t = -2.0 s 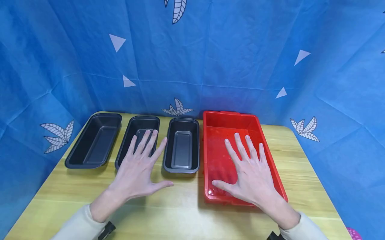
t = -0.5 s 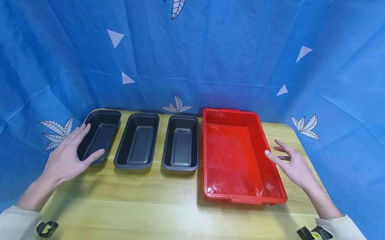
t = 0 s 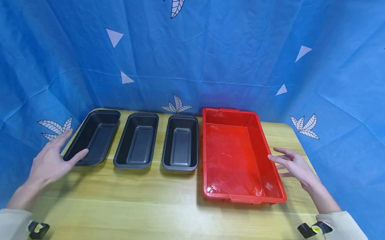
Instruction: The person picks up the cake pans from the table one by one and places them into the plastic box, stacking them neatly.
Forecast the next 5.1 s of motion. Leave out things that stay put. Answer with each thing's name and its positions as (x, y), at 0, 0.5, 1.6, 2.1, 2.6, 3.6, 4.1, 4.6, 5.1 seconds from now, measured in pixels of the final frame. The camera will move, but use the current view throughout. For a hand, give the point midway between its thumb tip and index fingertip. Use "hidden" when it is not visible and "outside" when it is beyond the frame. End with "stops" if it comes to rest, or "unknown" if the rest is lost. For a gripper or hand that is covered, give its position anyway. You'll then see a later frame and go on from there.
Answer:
dark gray loaf cake pan: (94, 137) (94, 137) (94, 137) (93, 137) (94, 138) (92, 136) (96, 134) (99, 132) (116, 132)
left hand: (83, 139) (74, 139) (77, 136) (81, 135) (81, 135) (79, 136) (84, 133) (88, 131) (106, 131)

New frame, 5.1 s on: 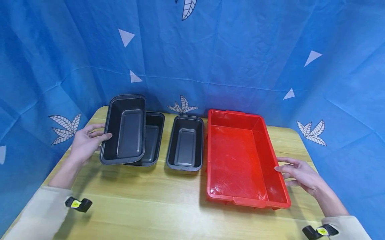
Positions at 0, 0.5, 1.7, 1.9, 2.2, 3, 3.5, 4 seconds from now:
dark gray loaf cake pan: (125, 129) (146, 132) (196, 135) (203, 135) (213, 136) (234, 141) (243, 143) (248, 146)
left hand: (114, 129) (134, 131) (181, 133) (189, 133) (198, 134) (218, 137) (226, 139) (232, 141)

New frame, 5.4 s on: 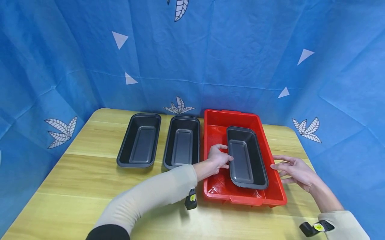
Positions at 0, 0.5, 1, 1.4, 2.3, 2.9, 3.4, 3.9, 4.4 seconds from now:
left hand: (231, 151) (229, 146) (214, 136) (192, 127) (147, 119) (127, 125) (128, 132) (130, 134) (130, 134)

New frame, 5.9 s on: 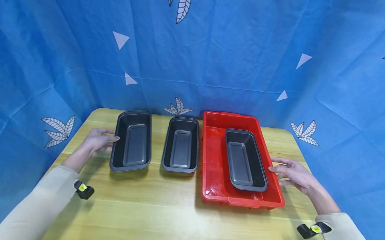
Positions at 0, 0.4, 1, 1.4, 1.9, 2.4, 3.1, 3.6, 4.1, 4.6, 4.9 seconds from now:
dark gray loaf cake pan: (132, 141) (135, 136) (148, 131) (161, 130) (176, 132) (194, 133) (217, 139) (229, 144) (239, 147) (242, 146) (246, 150)
left hand: (120, 134) (124, 130) (137, 124) (148, 123) (163, 124) (179, 126) (201, 131) (213, 135) (221, 137) (225, 137) (228, 140)

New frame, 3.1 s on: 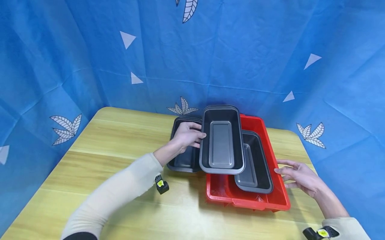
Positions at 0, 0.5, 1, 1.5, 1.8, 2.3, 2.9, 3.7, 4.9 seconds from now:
dark gray loaf cake pan: (222, 139) (234, 144) (244, 148) (247, 147) (251, 151) (252, 158) (251, 159) stops
left hand: (206, 131) (218, 135) (226, 137) (230, 137) (233, 140) (235, 146) (236, 146) (229, 138) (190, 126)

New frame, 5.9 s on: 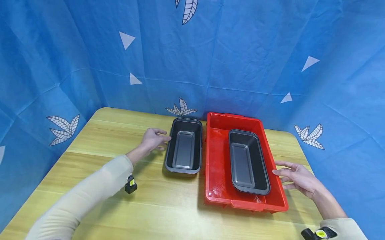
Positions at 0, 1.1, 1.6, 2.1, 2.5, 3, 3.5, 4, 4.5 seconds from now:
dark gray loaf cake pan: (184, 145) (184, 145) (184, 147) (180, 143) (179, 140) (183, 136) (193, 133) (206, 132) (221, 136)
left hand: (171, 136) (175, 141) (173, 141) (171, 140) (168, 138) (172, 133) (181, 131) (193, 130) (207, 133)

